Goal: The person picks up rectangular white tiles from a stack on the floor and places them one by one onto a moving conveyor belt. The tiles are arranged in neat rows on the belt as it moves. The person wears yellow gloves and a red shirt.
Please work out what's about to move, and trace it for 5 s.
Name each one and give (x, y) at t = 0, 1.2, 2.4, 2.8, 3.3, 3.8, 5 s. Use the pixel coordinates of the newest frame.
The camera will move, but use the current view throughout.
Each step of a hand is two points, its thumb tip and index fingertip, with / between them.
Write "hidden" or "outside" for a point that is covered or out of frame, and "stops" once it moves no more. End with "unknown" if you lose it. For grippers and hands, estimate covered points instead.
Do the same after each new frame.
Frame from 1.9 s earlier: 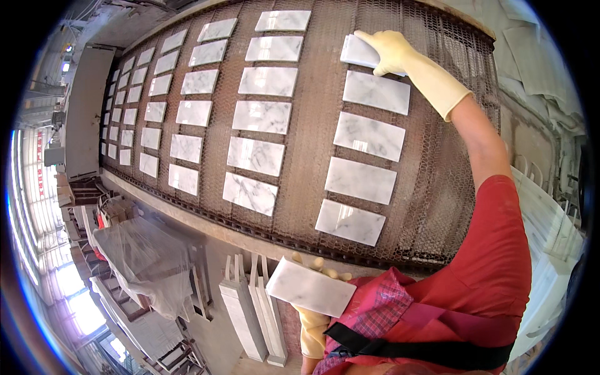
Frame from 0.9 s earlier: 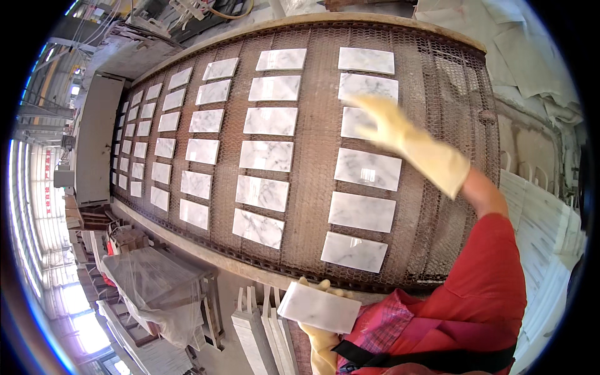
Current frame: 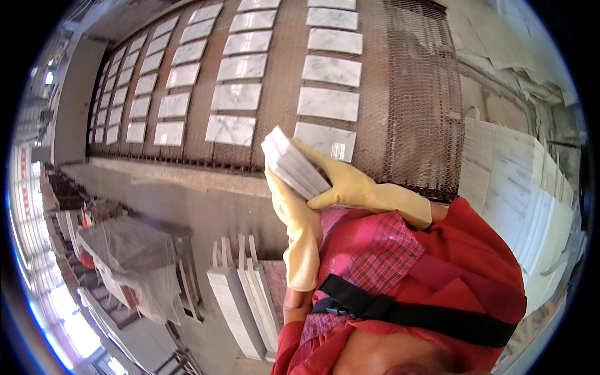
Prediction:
small stack of white marble tiles: (294, 165) (343, 155) (418, 139) (405, 149) (409, 144) (410, 113) (405, 91)
left hand: (267, 168)/(281, 156) (330, 153)/(308, 139) (293, 205)/(286, 191) (296, 200)/(295, 186) (301, 199)/(301, 185) (303, 202)/(302, 190) (314, 202)/(311, 191)
right hand: (311, 206)/(296, 141) (348, 192)/(323, 146) (420, 163)/(416, 114) (417, 169)/(403, 130) (420, 164)/(405, 121) (418, 132)/(403, 93) (414, 105)/(395, 72)

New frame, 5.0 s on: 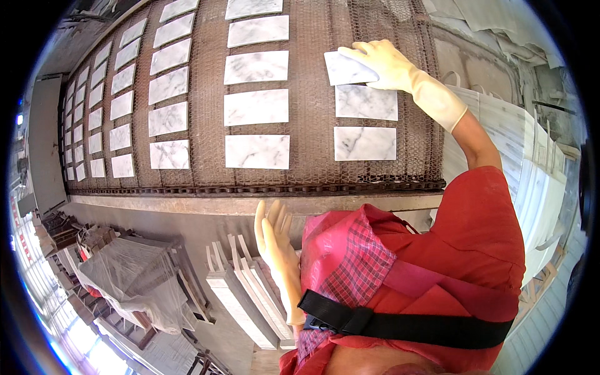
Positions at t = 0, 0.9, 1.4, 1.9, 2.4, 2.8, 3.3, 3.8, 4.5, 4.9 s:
small stack of white marble tiles: (354, 67) (360, 28) (352, 29) (352, 30) (352, 30) (352, 30) (352, 30) (352, 30) hidden hidden
left hand: (261, 219)/(261, 203) (268, 218)/(266, 203) (269, 219)/(268, 203) (267, 220)/(266, 201) (272, 222)/(270, 203) (280, 223)/(277, 204) (284, 221)/(281, 203) (275, 240)/(291, 234) (290, 342)/(281, 333) (289, 343)/(283, 335)
right hand: (369, 81)/(338, 46) (368, 46)/(351, 12) (363, 41)/(349, 16) (378, 115)/(366, 87) (374, 84)/(366, 59) (368, 74)/(364, 45) (370, 77)/(367, 49) (316, 187)/(298, 168) (292, 307)/(275, 318) (282, 325)/(271, 334)

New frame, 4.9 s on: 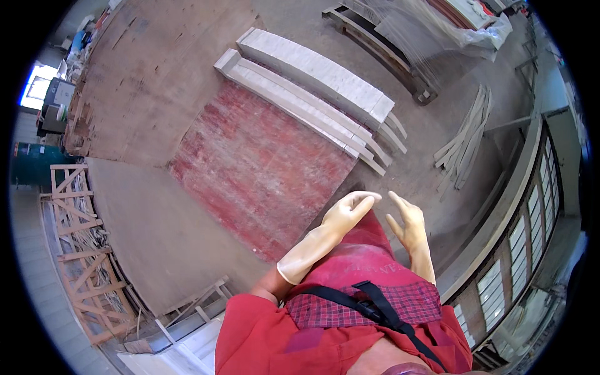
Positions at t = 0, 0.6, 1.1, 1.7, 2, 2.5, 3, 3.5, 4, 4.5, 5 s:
thick stack of white marble tiles: (227, 62) (227, 62) (227, 62) (227, 62) (227, 62) (227, 62) (232, 61) (234, 63) (246, 62) (273, 53) (278, 54)
left hand: (370, 199)/(377, 198) (416, 142)/(411, 152) (395, 129)/(392, 125) (327, 92)/(323, 97) (301, 83)/(300, 86) (274, 66)/(272, 67) (272, 64)/(269, 65) (266, 65)/(263, 65) (256, 57)/(243, 61) (275, 49)/(272, 57) (271, 56)/(286, 60)
right hand: (389, 216)/(392, 192) (415, 151)/(414, 132) (387, 145)/(381, 127) (313, 79)/(307, 63) (261, 68)/(251, 56) (240, 58)/(227, 56) (239, 57)/(230, 57) (241, 58)/(234, 57) (257, 69)/(259, 66) (280, 54)/(279, 57) (294, 99)/(294, 83)

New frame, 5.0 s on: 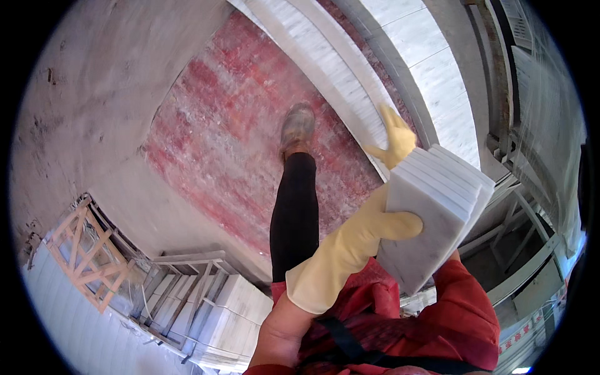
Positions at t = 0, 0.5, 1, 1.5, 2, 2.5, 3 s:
thick stack of white marble tiles: (434, 211) (415, 206) (429, 213) (426, 207) (431, 208) (432, 208) (419, 210)
long thin spacer strip: (352, 58) (358, 67) (365, 69) (350, 72) (342, 69) (346, 64) (374, 71)
long thin spacer strip: (324, 77) (324, 77) (324, 77) (324, 77) (324, 77) (346, 68) (377, 79)
left hand: (419, 223)/(430, 178) (404, 219)/(417, 178) (420, 218)/(427, 185) (417, 205)/(426, 181) (423, 206)/(428, 181) (425, 202)/(428, 180) (405, 200)/(412, 178)
right hand: (370, 139)/(382, 104) (369, 125)/(378, 89) (383, 117)/(390, 88) (374, 123)/(376, 99) (372, 121)/(374, 97) (380, 114)/(375, 90) (385, 134)/(386, 106)

